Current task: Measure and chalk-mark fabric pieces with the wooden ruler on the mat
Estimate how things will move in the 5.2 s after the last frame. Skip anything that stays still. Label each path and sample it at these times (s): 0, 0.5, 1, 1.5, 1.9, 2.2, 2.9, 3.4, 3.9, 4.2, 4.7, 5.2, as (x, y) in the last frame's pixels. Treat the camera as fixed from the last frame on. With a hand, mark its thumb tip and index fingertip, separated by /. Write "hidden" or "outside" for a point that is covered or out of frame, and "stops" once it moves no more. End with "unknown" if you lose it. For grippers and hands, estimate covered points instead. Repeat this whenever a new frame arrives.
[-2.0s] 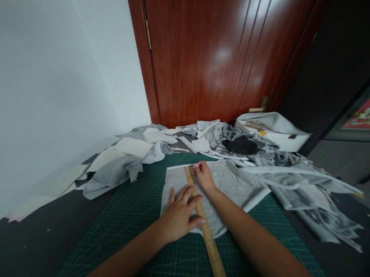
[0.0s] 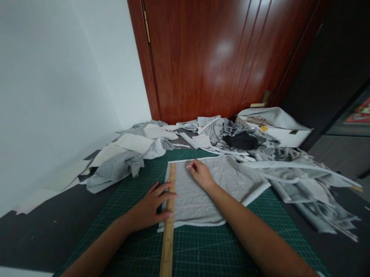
pink tailor's chalk: (189, 167) (189, 167) (182, 165) (178, 163) hidden hidden hidden hidden hidden (176, 214) (177, 196) (176, 201)
left hand: (170, 213)/(177, 198) (170, 214)/(177, 198) (170, 215)/(176, 186) (170, 211)/(175, 187) (170, 204)/(175, 188) stops
right hand: (189, 166)/(190, 169) (189, 167)/(190, 169) (183, 165)/(183, 166) (180, 162)/(179, 163) (179, 162)/(180, 161) (178, 164)/(179, 161) (178, 173)/(178, 170) (176, 187)/(175, 186) unknown

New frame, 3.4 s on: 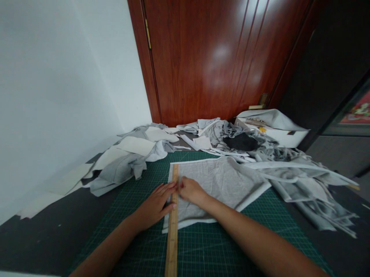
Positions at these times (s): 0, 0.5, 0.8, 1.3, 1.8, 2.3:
pink tailor's chalk: hidden hidden (181, 214) (181, 197) (180, 202) (183, 216)

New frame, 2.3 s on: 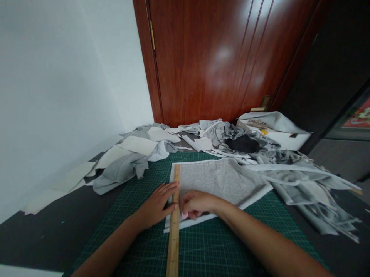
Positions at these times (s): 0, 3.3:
wooden ruler: (175, 220) (147, 197)
grey fabric piece with white edges: (216, 187) (207, 179)
pink tailor's chalk: (184, 215) (229, 185)
left hand: (175, 205)/(181, 188) (163, 174)/(168, 168)
right hand: (184, 215)/(185, 213) (224, 170)/(222, 166)

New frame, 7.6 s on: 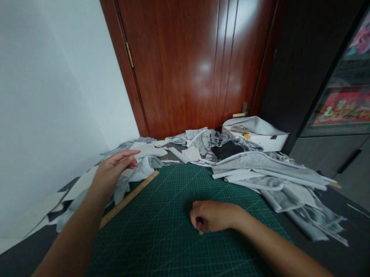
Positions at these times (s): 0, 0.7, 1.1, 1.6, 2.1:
pink tailor's chalk: (200, 231) (197, 198) (197, 199) (196, 199) hidden
cream paper pattern piece: (118, 166) (118, 166) (108, 166) (99, 172) (97, 172)
left hand: (127, 158)/(129, 155) (102, 195)/(111, 191) (131, 174)/(134, 166) (122, 175)/(118, 178) (121, 162)/(121, 160)
right hand: (203, 236)/(198, 233) (199, 199)/(193, 199) stops

